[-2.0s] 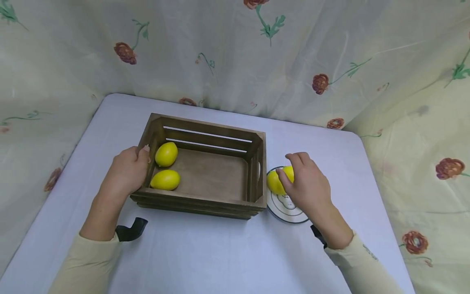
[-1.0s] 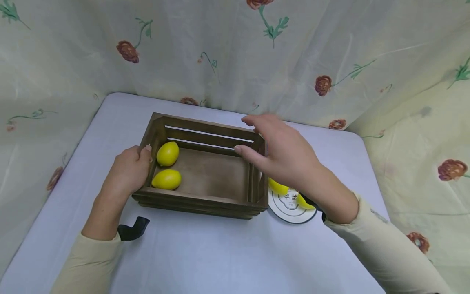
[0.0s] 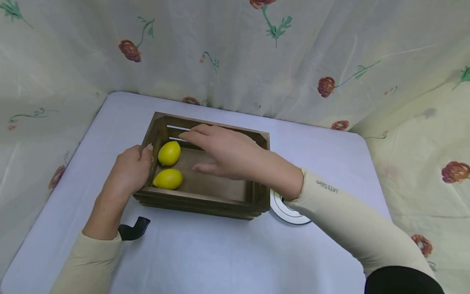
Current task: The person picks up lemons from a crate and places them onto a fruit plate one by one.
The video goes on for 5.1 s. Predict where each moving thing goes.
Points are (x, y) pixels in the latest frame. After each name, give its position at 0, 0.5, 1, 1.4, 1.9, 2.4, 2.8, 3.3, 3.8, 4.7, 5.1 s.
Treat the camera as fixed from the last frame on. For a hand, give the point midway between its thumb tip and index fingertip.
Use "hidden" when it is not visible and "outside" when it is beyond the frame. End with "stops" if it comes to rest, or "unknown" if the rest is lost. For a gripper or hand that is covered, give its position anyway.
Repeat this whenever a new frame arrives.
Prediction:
yellow lemon: (169, 179) (169, 179) (169, 179) (166, 181) (180, 184) (182, 186) (182, 185) (188, 180) (215, 181) (295, 204) (303, 213)
right hand: (197, 153) (184, 166) (177, 178) (176, 177) (190, 182) (194, 184) (193, 182) (198, 178) (223, 178) (294, 202) (301, 209)

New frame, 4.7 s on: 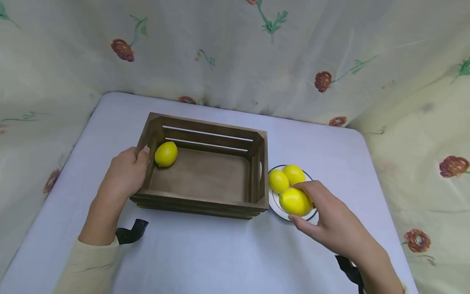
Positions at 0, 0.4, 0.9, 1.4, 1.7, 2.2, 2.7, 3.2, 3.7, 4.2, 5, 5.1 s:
yellow lemon: (295, 201) (303, 211) (300, 208) (300, 207) (302, 205) (302, 203) stops
right hand: (294, 200) (301, 206) (301, 204) (303, 203) (306, 202) (304, 201) (304, 201) (305, 186) (280, 156) (210, 135) (169, 149) (169, 149)

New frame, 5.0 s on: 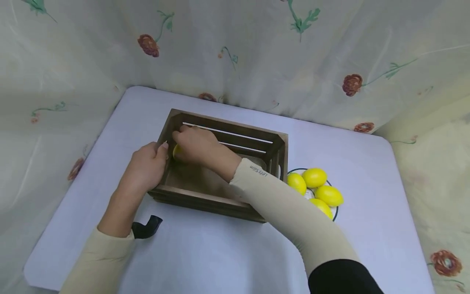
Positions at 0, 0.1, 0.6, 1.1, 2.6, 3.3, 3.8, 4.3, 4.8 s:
yellow lemon: (179, 152) (179, 153) (182, 159) (180, 164) (186, 164) (187, 164) (195, 155) (221, 162) (287, 183)
right hand: (188, 146) (187, 147) (192, 152) (188, 161) (196, 162) (196, 160) (202, 154) (228, 165) (285, 182)

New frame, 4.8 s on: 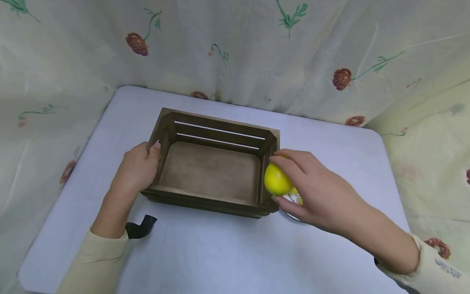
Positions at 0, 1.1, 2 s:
yellow lemon: (279, 179) (292, 205) (294, 203)
right hand: (277, 178) (292, 203) (296, 199)

